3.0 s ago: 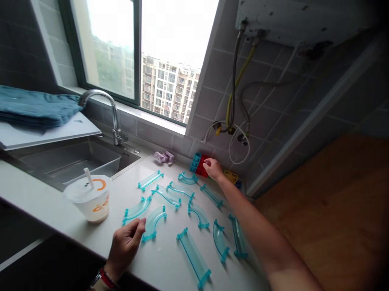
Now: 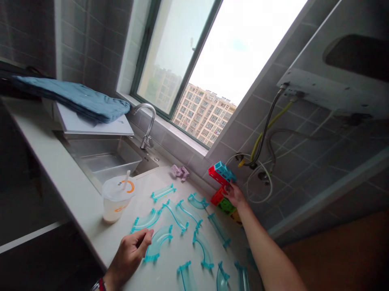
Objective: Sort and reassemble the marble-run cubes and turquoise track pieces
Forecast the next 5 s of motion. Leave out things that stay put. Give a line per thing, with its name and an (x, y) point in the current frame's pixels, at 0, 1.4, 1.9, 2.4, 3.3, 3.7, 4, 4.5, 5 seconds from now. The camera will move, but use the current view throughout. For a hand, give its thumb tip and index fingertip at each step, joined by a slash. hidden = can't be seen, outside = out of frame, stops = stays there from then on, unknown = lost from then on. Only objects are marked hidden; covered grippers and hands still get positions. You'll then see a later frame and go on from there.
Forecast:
red cube: (213, 172) hidden outside outside outside outside (236, 256) (225, 249) (225, 249)
red cube with round hole: (219, 177) hidden outside outside (171, 290) stops
red cube: (224, 183) hidden outside outside outside stops
turquoise cube: (219, 167) hidden outside outside outside outside outside (157, 276) (187, 185)
turquoise cube with round hole: (226, 173) hidden outside outside (186, 285) stops
turquoise cube: (232, 178) hidden hidden hidden outside stops

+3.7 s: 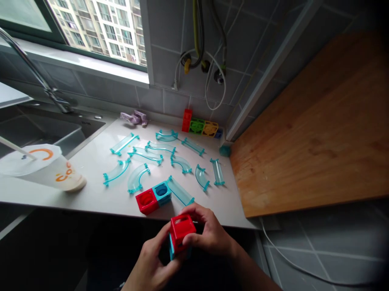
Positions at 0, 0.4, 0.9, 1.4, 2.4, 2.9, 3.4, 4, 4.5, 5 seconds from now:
red cube: (182, 230) (207, 158) (201, 157) stops
red cube with round hole: (146, 200) (146, 200) (146, 200) (146, 200) (147, 201) (144, 213) (138, 225) (135, 240) (135, 236) (131, 237)
red cube: (150, 209) (150, 209) (150, 209) (150, 209) (152, 211) (156, 202) (182, 141) (184, 144) (181, 149) (180, 151)
turquoise cube: (174, 249) (161, 258) (118, 201) (142, 128) (145, 137) stops
turquoise cube with round hole: (161, 191) (161, 191) (161, 191) (161, 191) (163, 192) (160, 202) (157, 214) (154, 227) (152, 224) (149, 225)
turquoise cube: (165, 200) (165, 200) (165, 200) (165, 200) (165, 201) (170, 197) (190, 157) hidden hidden (203, 145)
left hand: (183, 249)/(183, 220) (166, 265)/(168, 243) (129, 208)/(118, 184) (148, 126)/(144, 122) (150, 215)/(136, 194) (160, 216)/(149, 193) (152, 226)/(142, 204) (148, 240)/(143, 218) (146, 237)/(142, 217) (142, 234)/(139, 217)
right hand: (184, 248)/(181, 219) (204, 159)/(209, 153) (209, 171)/(207, 168) (209, 178)/(203, 177) (180, 191)/(174, 181) (160, 215)/(148, 200) (179, 148)/(183, 141) (182, 144)/(185, 139) (183, 143)/(187, 142) (195, 142)/(196, 142)

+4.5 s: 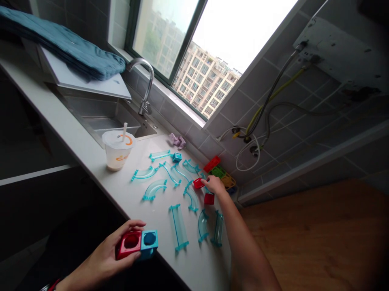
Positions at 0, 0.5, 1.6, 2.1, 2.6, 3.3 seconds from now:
red cube with round hole: (131, 243) (128, 242) (125, 246) (113, 252) (102, 250) (159, 193)
turquoise cube with round hole: (149, 242) (147, 240) (145, 244) (136, 250) (127, 245) (221, 261)
turquoise cube: hidden (216, 192) (212, 173) (150, 162) (143, 163) (143, 163)
left hand: (139, 251)/(144, 228) (139, 245)/(141, 226) (134, 252)/(138, 230) (124, 259)/(132, 236) (114, 255)/(117, 228) (162, 198)/(159, 182)
right hand: (203, 180)/(206, 181) (212, 185)/(213, 186) (218, 161)/(213, 168) (144, 160)/(149, 156) (147, 176)/(150, 169) (218, 265)/(219, 266)

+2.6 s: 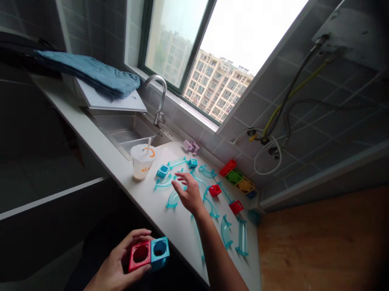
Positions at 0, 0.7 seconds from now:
red cube with round hole: (140, 255) (178, 199)
turquoise cube with round hole: (160, 251) (252, 271)
left hand: (151, 260)/(149, 234) (187, 205)/(182, 190)
right hand: (171, 184)/(172, 177) (248, 275)/(249, 276)

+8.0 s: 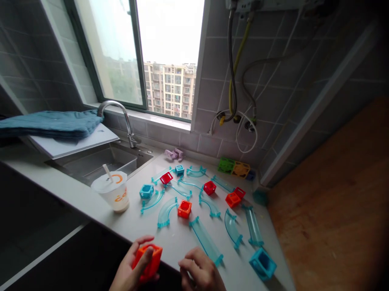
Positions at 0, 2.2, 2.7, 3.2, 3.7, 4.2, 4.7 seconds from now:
orange cube: (148, 261) hidden hidden (149, 218) stops
green cube: (223, 164) hidden hidden (218, 190) (186, 250) (178, 269) (186, 287)
green cube: (222, 168) hidden hidden (220, 203) (192, 278) outside outside
green cube pair: (229, 167) (234, 170) (223, 159) (222, 187) (168, 274) outside outside
left hand: (158, 244)/(152, 233) (233, 168)/(233, 162) (234, 166)/(234, 159) (220, 183)/(215, 172) (174, 265)/(168, 239) outside/(164, 260) outside/(173, 260)

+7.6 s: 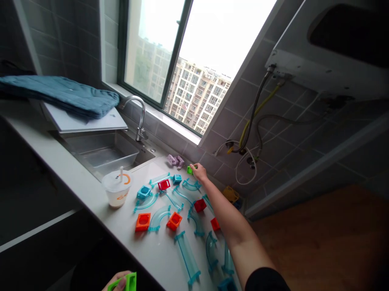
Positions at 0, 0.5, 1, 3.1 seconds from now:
green cube pair: hidden hidden (134, 265) (178, 182)
right hand: (191, 169)/(193, 167) (189, 170)/(192, 169) (194, 216)/(188, 217) (174, 288)/outside

